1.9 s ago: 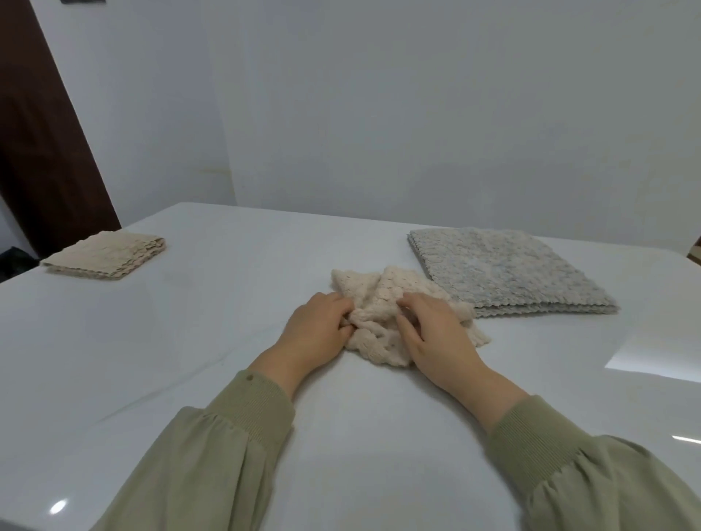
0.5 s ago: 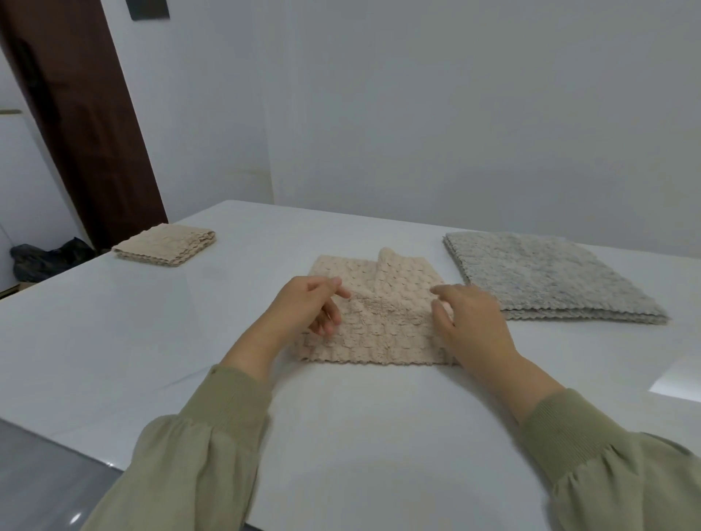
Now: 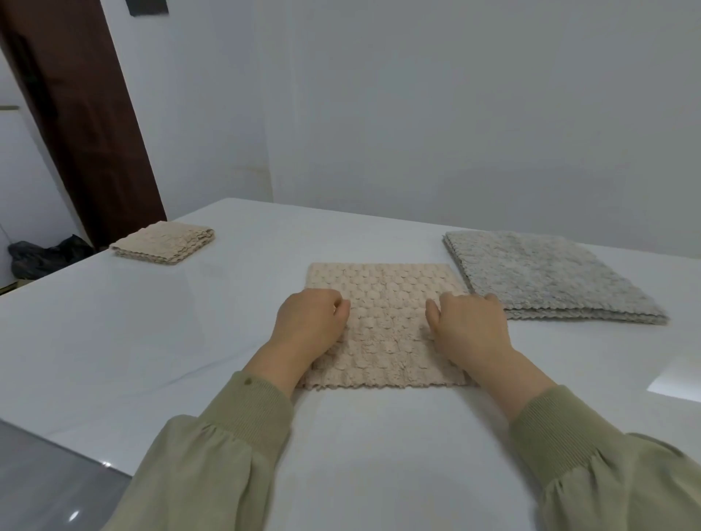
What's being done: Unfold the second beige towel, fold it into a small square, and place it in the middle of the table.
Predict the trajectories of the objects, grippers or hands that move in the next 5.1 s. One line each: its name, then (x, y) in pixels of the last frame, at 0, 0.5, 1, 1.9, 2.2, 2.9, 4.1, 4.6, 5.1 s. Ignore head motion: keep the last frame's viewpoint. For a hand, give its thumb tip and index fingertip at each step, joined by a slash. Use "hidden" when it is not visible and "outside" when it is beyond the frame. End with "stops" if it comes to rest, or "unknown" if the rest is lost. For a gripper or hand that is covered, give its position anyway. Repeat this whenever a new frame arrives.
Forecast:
beige textured towel: (386, 320) (391, 320) (386, 322) (380, 337) (381, 335) (381, 318) (378, 298) stops
left hand: (344, 293)/(335, 317) (372, 331)/(366, 301) (345, 289)/(349, 285) (326, 267)/(323, 268) (310, 265)/(315, 252) (298, 251)/(306, 251) (311, 298)/(311, 290) (314, 302)/(316, 296) (307, 291)/(313, 293)
right hand: (433, 301)/(441, 304) (421, 320)/(426, 297) (429, 306)/(436, 316) (427, 267)/(424, 253) (441, 272)/(441, 272) (437, 239)/(428, 252) (452, 305)/(445, 292) (446, 299)/(453, 303) (457, 301)/(453, 302)

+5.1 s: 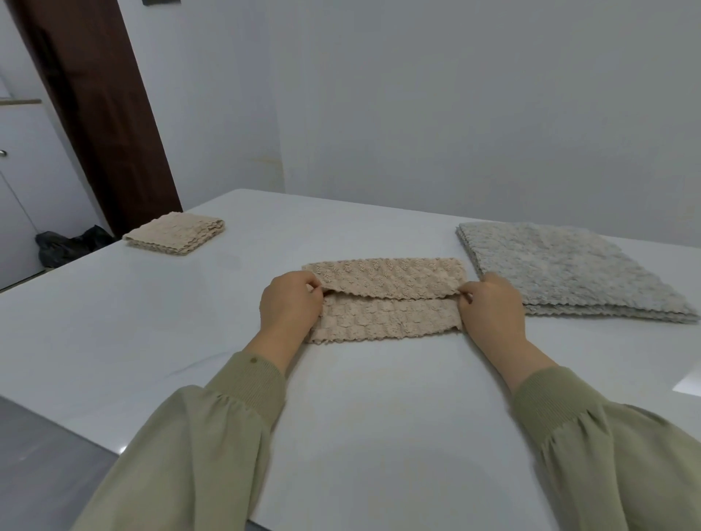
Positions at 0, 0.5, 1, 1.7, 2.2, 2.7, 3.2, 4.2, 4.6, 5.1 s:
beige textured towel: (387, 296) (390, 299) (394, 301) (392, 304) (393, 309) (398, 309) (400, 311) (379, 301) (414, 313) (404, 312)
left hand: (313, 283)/(320, 285) (303, 275)/(309, 278) (317, 305)/(325, 299) (308, 318)/(320, 313) (310, 331)/(320, 338) (375, 293)/(369, 272) (376, 301)/(367, 276) (349, 339)/(361, 335) (405, 315)/(418, 318) (371, 373)/(384, 342)
right hand: (468, 295)/(465, 296) (474, 291)/(463, 290) (484, 302)/(473, 304) (494, 316)/(477, 310) (497, 322)/(483, 323) (424, 277)/(418, 261) (433, 283)/(437, 277) (452, 316)/(443, 316) (482, 307)/(466, 294) (419, 390)/(418, 371)

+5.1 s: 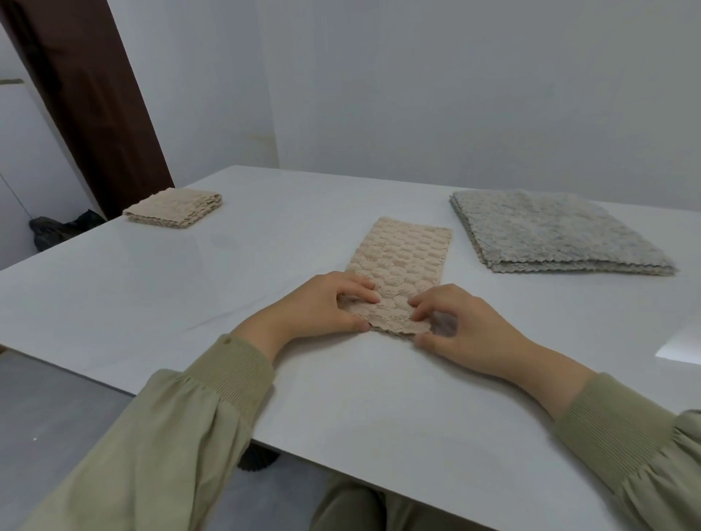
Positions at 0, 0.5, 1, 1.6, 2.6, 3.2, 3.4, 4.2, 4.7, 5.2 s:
beige textured towel: (400, 269) (399, 273) (395, 273) (404, 286) (396, 304) (394, 297) stops
left hand: (370, 326)/(381, 298) (357, 311)/(363, 303) (334, 311)/(341, 314) (380, 268)/(393, 268) (363, 228)/(349, 230) (360, 225)/(358, 208) (357, 215)/(363, 210) (361, 269)/(351, 272) (377, 279)/(370, 269) (376, 280)/(369, 271)
right hand: (414, 338)/(413, 321) (426, 323)/(425, 322) (424, 322)/(429, 338) (440, 259)/(426, 259) (419, 235)/(428, 237) (424, 230)/(412, 208) (429, 219)/(418, 207) (415, 271)/(419, 276) (420, 274)/(419, 269) (428, 274)/(426, 274)

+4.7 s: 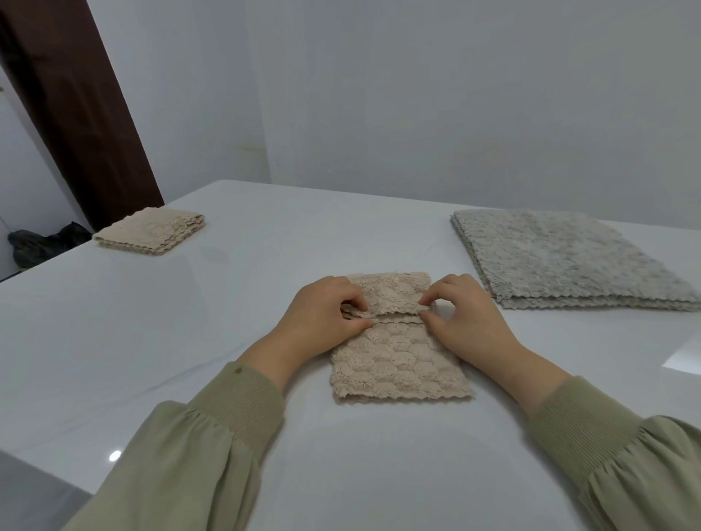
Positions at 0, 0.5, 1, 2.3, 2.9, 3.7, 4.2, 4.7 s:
beige textured towel: (394, 335) (392, 336) (391, 336) (394, 332) (393, 337) (376, 331) (390, 334) (393, 340)
left hand: (373, 320)/(366, 308) (372, 321)/(365, 310) (355, 317)/(356, 319) (348, 346)/(356, 346) (346, 365)/(356, 365) (343, 284)/(349, 276) (381, 324)/(378, 290) (379, 377)/(379, 353)
right hand: (422, 313)/(421, 307) (432, 314)/(430, 315) (427, 324)/(426, 328) (441, 345)/(440, 349) (432, 327)/(449, 348) (382, 321)/(391, 288) (403, 320)/(403, 290) (422, 378)/(419, 344)

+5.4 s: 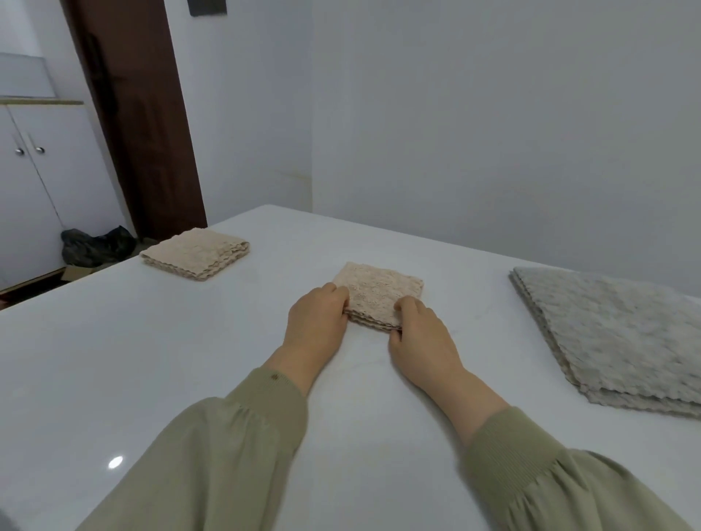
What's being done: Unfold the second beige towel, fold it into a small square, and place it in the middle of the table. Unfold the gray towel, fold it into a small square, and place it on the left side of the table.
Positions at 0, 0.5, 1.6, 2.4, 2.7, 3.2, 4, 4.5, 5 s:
beige textured towel: (378, 292) (358, 247) stops
gray textured towel: (619, 334) (619, 334) (619, 334) (640, 325) (585, 343) (510, 357) (427, 327) (469, 347) (449, 351)
left hand: (338, 308)/(342, 305) (331, 259)/(333, 261) (463, 368)/(443, 325) (485, 402)/(463, 355) (482, 401)/(461, 355) (401, 326)/(404, 306) (406, 374)/(401, 371) (437, 378)/(432, 383) (373, 356)/(364, 360)
right hand: (402, 330)/(396, 314) (371, 275)/(371, 263) (486, 365)/(484, 337) (651, 333)/(635, 335) (582, 367)/(598, 350) (488, 382)/(485, 370) (540, 374)/(534, 349) (485, 389)/(493, 354) (484, 405)/(487, 371)

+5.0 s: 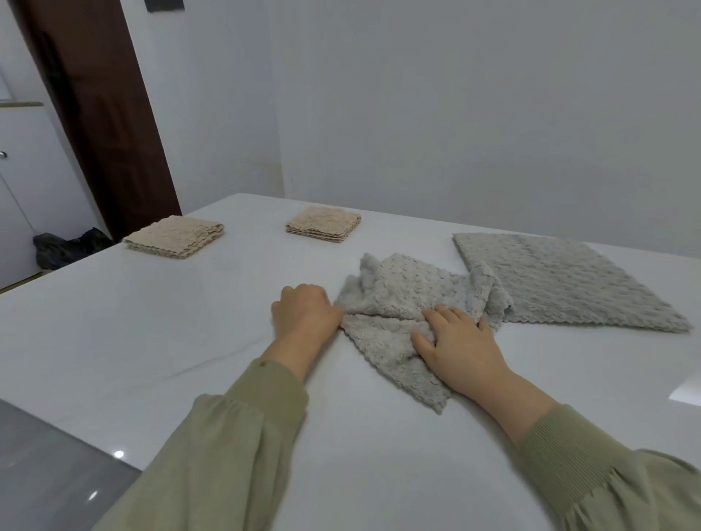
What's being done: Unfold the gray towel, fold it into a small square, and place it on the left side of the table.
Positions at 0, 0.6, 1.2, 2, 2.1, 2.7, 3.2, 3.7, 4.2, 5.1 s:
gray textured towel: (414, 313) (393, 315) (382, 319) (383, 327) (379, 327) (377, 334) (377, 339) (377, 336) (381, 307) (382, 313)
left hand: (331, 303)/(325, 308) (308, 286)/(314, 293) (380, 337)/(383, 314) (380, 349)/(375, 309) (360, 340)/(357, 305) (311, 268)/(316, 261) (314, 268)/(313, 265) (302, 264)/(310, 264) (295, 252)/(303, 246) (296, 283)/(303, 277)
right hand: (415, 327)/(422, 306) (420, 313)/(425, 294) (421, 317)/(450, 348) (405, 343)/(408, 310) (408, 344)/(409, 311) (417, 273)/(421, 264) (423, 273)/(423, 258) (447, 275)/(436, 259) (455, 246)/(441, 238) (468, 289)/(462, 283)

